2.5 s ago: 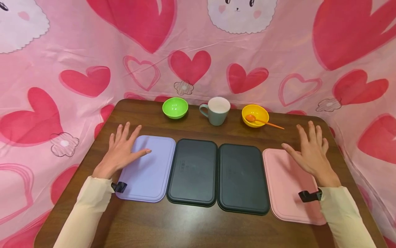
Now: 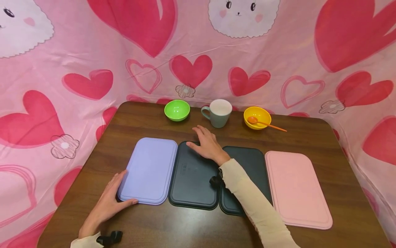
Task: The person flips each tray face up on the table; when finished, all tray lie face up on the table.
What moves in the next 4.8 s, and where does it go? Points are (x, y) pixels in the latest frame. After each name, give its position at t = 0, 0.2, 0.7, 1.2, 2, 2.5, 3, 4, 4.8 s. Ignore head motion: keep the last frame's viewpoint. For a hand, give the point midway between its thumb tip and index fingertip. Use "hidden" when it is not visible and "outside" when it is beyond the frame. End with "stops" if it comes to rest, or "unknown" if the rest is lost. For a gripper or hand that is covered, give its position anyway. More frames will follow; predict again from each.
right hand: (189, 136) (185, 138) (175, 143) (169, 146) (165, 150) stops

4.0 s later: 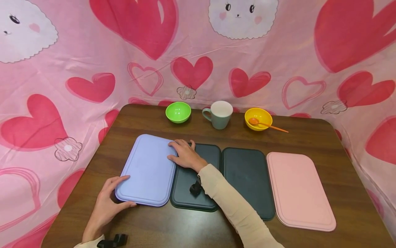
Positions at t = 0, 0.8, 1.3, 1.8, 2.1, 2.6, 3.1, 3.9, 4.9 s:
lavender plastic tray: (148, 169) (147, 168) (148, 167) (149, 167) (149, 167) (152, 167) (154, 167) (159, 167) (167, 168)
left hand: (131, 192) (130, 192) (131, 192) (132, 191) (134, 192) (137, 193) (142, 193) (154, 194) (176, 198)
right hand: (167, 152) (165, 152) (161, 152) (158, 151) (156, 152) (154, 150) (155, 150) (162, 150) (171, 156)

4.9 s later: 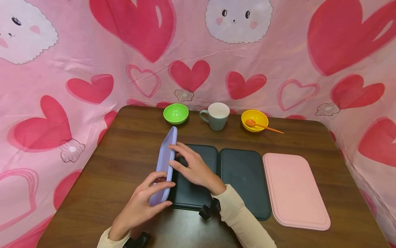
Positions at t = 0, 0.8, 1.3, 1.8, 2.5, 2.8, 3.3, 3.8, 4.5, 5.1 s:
lavender plastic tray: (165, 167) (169, 168) (169, 169) (168, 170) (167, 170) (167, 171) (167, 171) (167, 170) (161, 165) (149, 165)
left hand: (173, 197) (185, 199) (180, 195) (148, 172) (146, 171) (148, 172) (146, 171) (145, 170) (140, 168) (126, 165)
right hand: (169, 155) (178, 158) (180, 159) (180, 159) (180, 159) (181, 159) (182, 157) (183, 155) (181, 153) (169, 157)

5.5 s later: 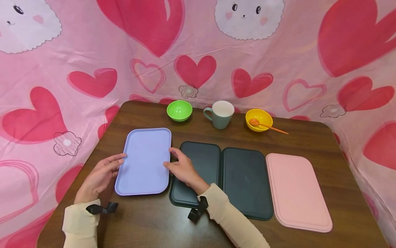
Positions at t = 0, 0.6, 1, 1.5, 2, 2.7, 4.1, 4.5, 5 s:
left hand: (123, 158) (125, 154) (123, 152) (123, 152) (123, 151) (131, 152) (172, 183) (175, 188) (176, 192)
right hand: (164, 157) (159, 159) (160, 158) (160, 159) (160, 160) (173, 155) (208, 144) (213, 142) (213, 144)

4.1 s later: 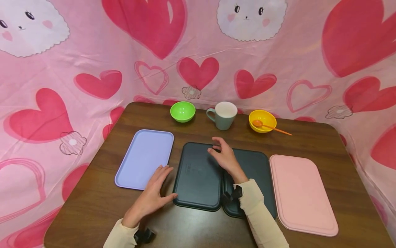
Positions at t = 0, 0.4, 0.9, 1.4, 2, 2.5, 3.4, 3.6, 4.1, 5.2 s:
left hand: (174, 183) (177, 188) (178, 193) (179, 195) (185, 196) (185, 196) (182, 191) (182, 189) (181, 188) (187, 192)
right hand: (210, 144) (215, 143) (215, 144) (214, 150) (211, 153) (209, 154) (210, 152) stops

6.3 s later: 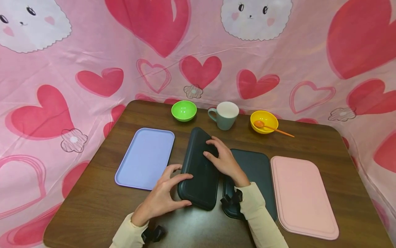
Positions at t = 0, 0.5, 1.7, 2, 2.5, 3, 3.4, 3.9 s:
left hand: (192, 193) (196, 194) (202, 198) (203, 199) (205, 199) (207, 199) (210, 201) (214, 204)
right hand: (205, 148) (205, 147) (207, 145) (207, 145) (207, 145) (207, 146) (210, 150) (213, 154)

